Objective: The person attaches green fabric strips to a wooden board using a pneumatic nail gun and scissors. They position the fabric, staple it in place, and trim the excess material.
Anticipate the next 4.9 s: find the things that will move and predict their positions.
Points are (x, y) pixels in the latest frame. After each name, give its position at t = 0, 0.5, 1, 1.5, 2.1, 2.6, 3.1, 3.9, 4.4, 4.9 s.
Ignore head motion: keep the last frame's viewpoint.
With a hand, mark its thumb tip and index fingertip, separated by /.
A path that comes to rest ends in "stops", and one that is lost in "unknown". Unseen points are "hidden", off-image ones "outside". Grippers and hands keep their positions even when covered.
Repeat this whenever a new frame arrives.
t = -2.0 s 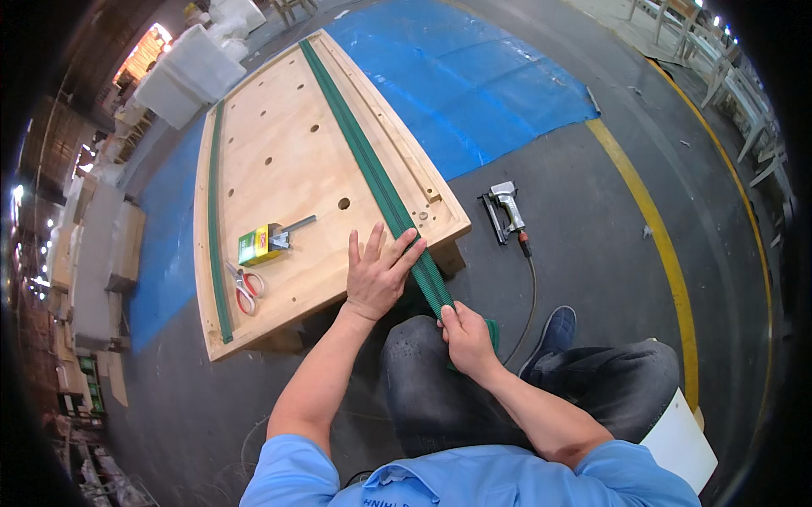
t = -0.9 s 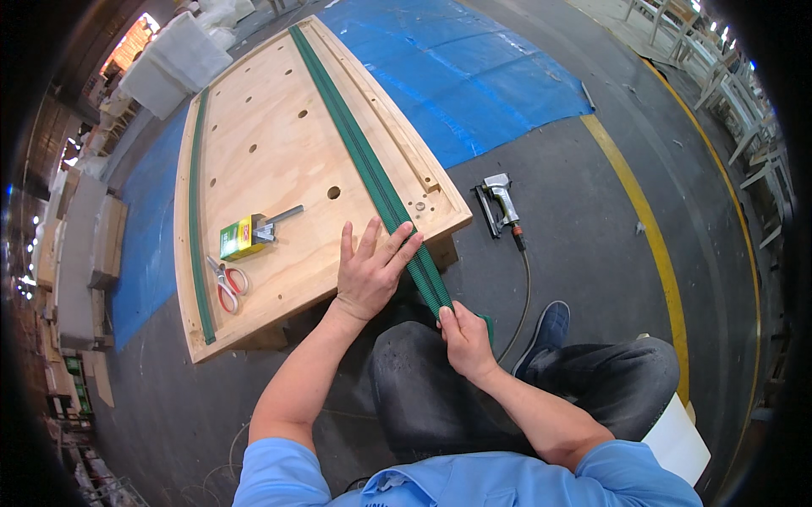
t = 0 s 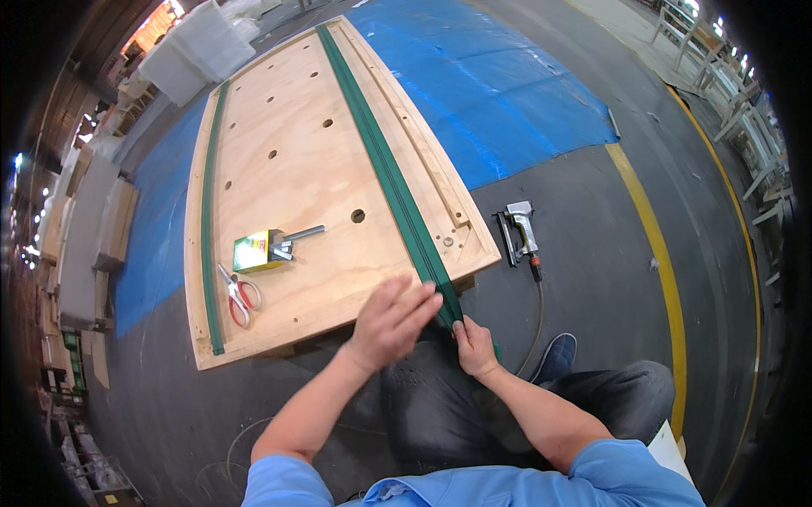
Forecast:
pneumatic staple gun: (519, 231) (519, 231) (519, 231) (519, 229) (535, 185) outside (445, 205) (440, 220) stops
green webbing strap: (448, 307) (447, 298) (453, 304) (446, 303) (454, 291) (458, 282) (449, 281) (449, 268) stops
left hand: (420, 316)/(438, 298) (450, 301)/(459, 294) (455, 295)/(457, 295) (457, 299)/(453, 294) (461, 298)/(455, 288) (461, 282)/(450, 271) (458, 284)/(443, 274) (455, 273)/(442, 278) stops
right hand: (454, 321)/(455, 328) (448, 306)/(448, 305) (463, 320)/(452, 312) (512, 234)/(520, 232) (529, 192)/(531, 180) (479, 21)/(475, 14) (455, 194)/(420, 236) (455, 218)/(420, 259) stops

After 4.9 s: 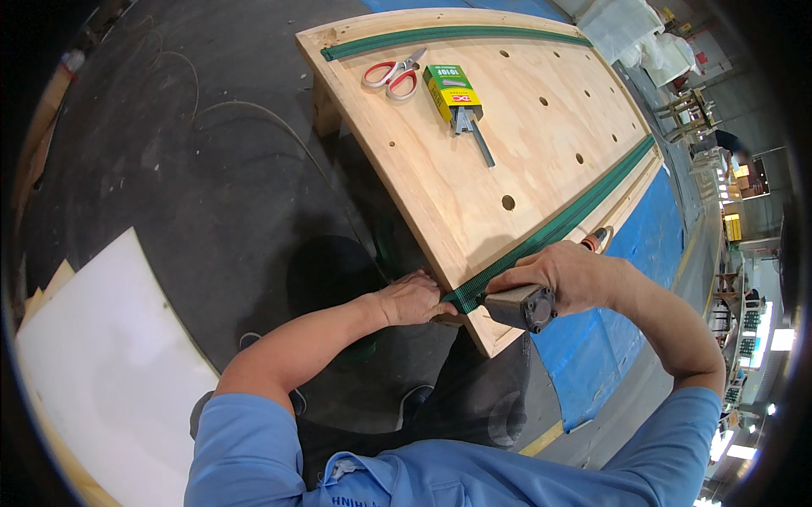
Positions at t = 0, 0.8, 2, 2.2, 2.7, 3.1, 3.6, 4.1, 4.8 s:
pneumatic staple gun: (527, 303) (527, 298) (614, 291) (637, 295) (631, 310) (586, 372) (487, 338) (480, 337) (476, 334)
green webbing strap: (458, 300) (465, 298) (404, 291) (398, 269) (446, 279) (449, 276) (460, 293) (459, 306) (460, 308)
left hand: (457, 310)/(439, 292) (459, 310)/(441, 292) (428, 326)/(426, 334) (451, 295)/(446, 303) (497, 263)/(499, 273) (501, 255)/(510, 272) (497, 263)/(510, 281) (493, 268)/(507, 287) (491, 267)/(507, 285)
right hand: (530, 310)/(492, 288) (530, 304)/(492, 282) (592, 317)/(595, 261) (613, 310)/(623, 264) (623, 303)/(626, 289) (592, 358)/(585, 349) (483, 321)/(481, 324) (472, 319)/(473, 325) (463, 313)/(470, 324)

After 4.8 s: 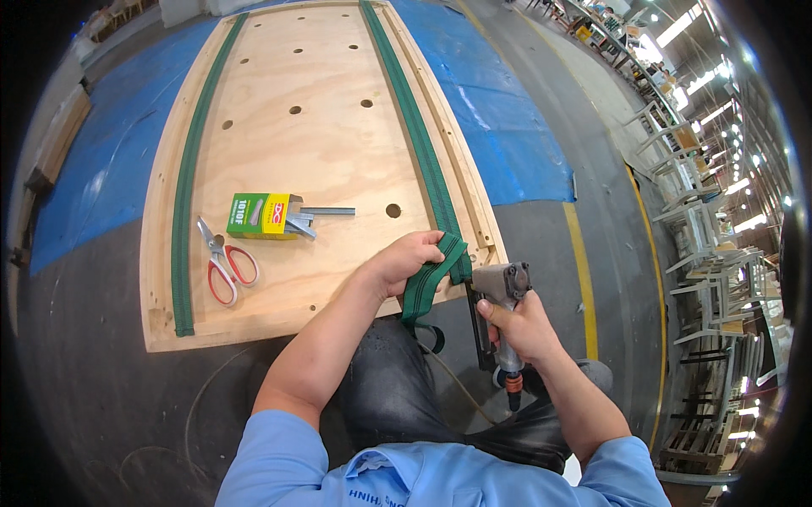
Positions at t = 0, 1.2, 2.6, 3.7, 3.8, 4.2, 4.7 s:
pneumatic staple gun: (500, 304) (554, 235) (454, 291) (478, 299) stops
red and white scissors: (223, 261) (223, 261) (293, 304) (519, 266) (509, 265) (488, 277) (481, 278)
green webbing strap: (436, 262) (432, 278) (396, 303) (408, 299) (405, 299) (393, 290) (397, 292)
left hand: (443, 257)/(462, 248) (456, 259)/(460, 261) (314, 322)/(295, 323) (446, 306)/(442, 310) (440, 292)/(446, 298) (431, 257)/(439, 266) (428, 255)/(435, 262)
right hand: (477, 303)/(483, 296) (549, 216)/(550, 220) (462, 301)/(470, 298) (529, 283)/(516, 256) (525, 277)/(512, 255) (504, 285)/(496, 266) (494, 286)/(488, 269)

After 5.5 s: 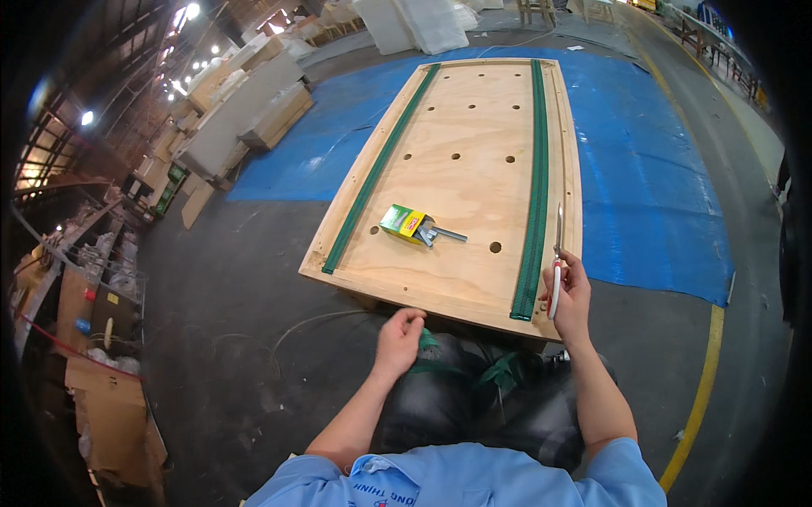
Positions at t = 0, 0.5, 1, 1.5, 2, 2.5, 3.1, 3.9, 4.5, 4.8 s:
red and white scissors: (557, 266) (548, 273) (546, 276) (559, 266) (486, 258) (473, 310) (470, 379) stops
green webbing strap: (429, 347) (441, 333) (441, 333) (441, 333) (441, 333) (441, 333) (441, 333) (437, 331) (490, 329) (474, 285)
left hand: (425, 317)/(427, 312) (400, 323)/(404, 288) (395, 320)/(404, 289) (399, 319)/(408, 292) (409, 328)/(419, 295) (401, 318)/(418, 292) (406, 310)/(417, 291) (419, 337)/(433, 322) (432, 330)/(445, 316) (435, 249)/(451, 212)
right hand: (547, 269)/(558, 251) (542, 267)/(546, 256) (534, 284)/(543, 266) (556, 281)/(568, 264) (596, 309)/(606, 298) (616, 380)/(641, 375) (511, 401)/(515, 399) (551, 397)/(554, 394) (479, 319)/(468, 322) (460, 281)/(469, 293)

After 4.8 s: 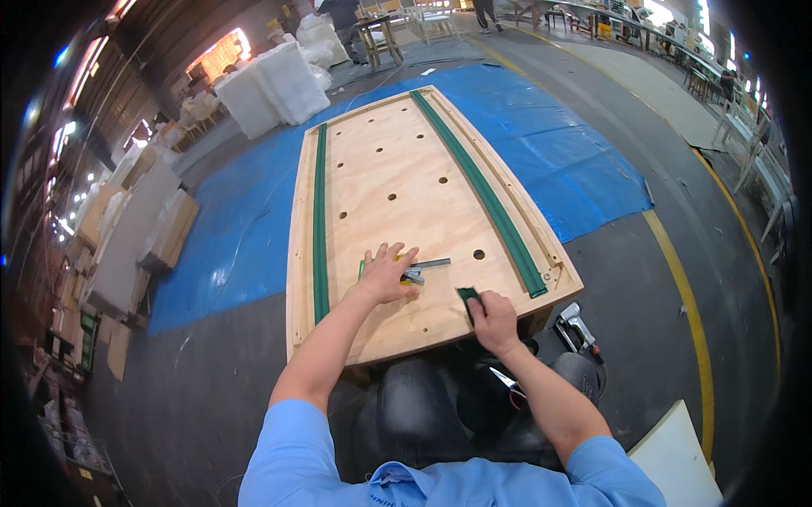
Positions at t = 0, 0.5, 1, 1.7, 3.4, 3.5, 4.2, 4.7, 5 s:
green webbing strap: (471, 303) (459, 308) (465, 310) (495, 350) stops
green and yellow staple box: (383, 273) (361, 275) stops
left hand: (416, 292)/(415, 252) (397, 276)/(396, 258) (426, 318)/(423, 303) (447, 343)/(445, 326) (443, 342)/(442, 326) (444, 342)/(442, 325) (471, 354)/(456, 323) (470, 357)/(458, 323) (470, 368)/(456, 328)
right hand: (466, 301)/(477, 308) (461, 304)/(470, 311) (468, 304)/(476, 307) (486, 355)/(505, 307) stops

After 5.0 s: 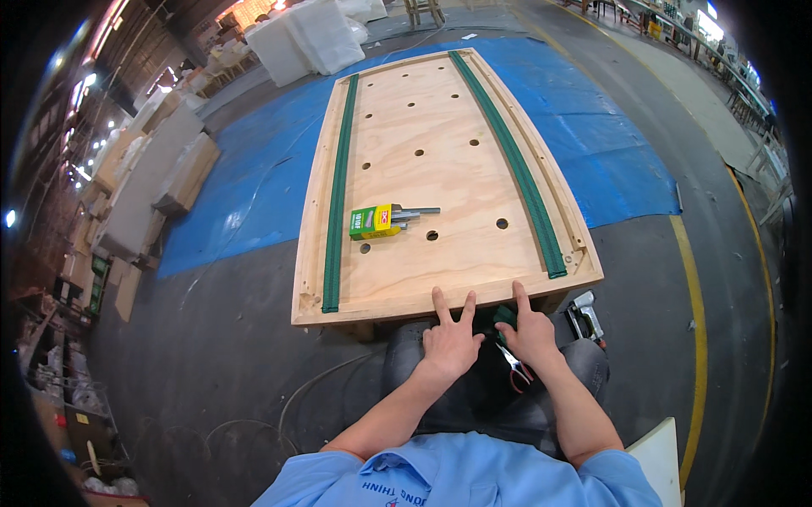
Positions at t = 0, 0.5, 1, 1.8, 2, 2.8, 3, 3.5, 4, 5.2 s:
green webbing strap: (504, 319) (505, 318) (508, 318) (507, 317) (511, 316) (508, 315) (508, 312) (508, 312) (509, 312) (427, 329)
left hand: (478, 339)/(470, 294) (477, 334)/(463, 292) (467, 323)/(435, 284) (417, 323)/(384, 293) (411, 324)/(380, 299) (408, 329)/(381, 300) (407, 329)/(382, 300) (412, 331)/(388, 302) (416, 333)/(398, 300) (421, 338)/(417, 301)
right hand: (500, 327)/(522, 281) (501, 327)/(519, 280) (505, 328)/(518, 280) (504, 323)/(518, 278) (508, 319)/(520, 278) (505, 316)/(521, 278) (505, 315)/(522, 277) (505, 315)/(521, 279) (504, 315)/(521, 278) (431, 342)/(429, 298)

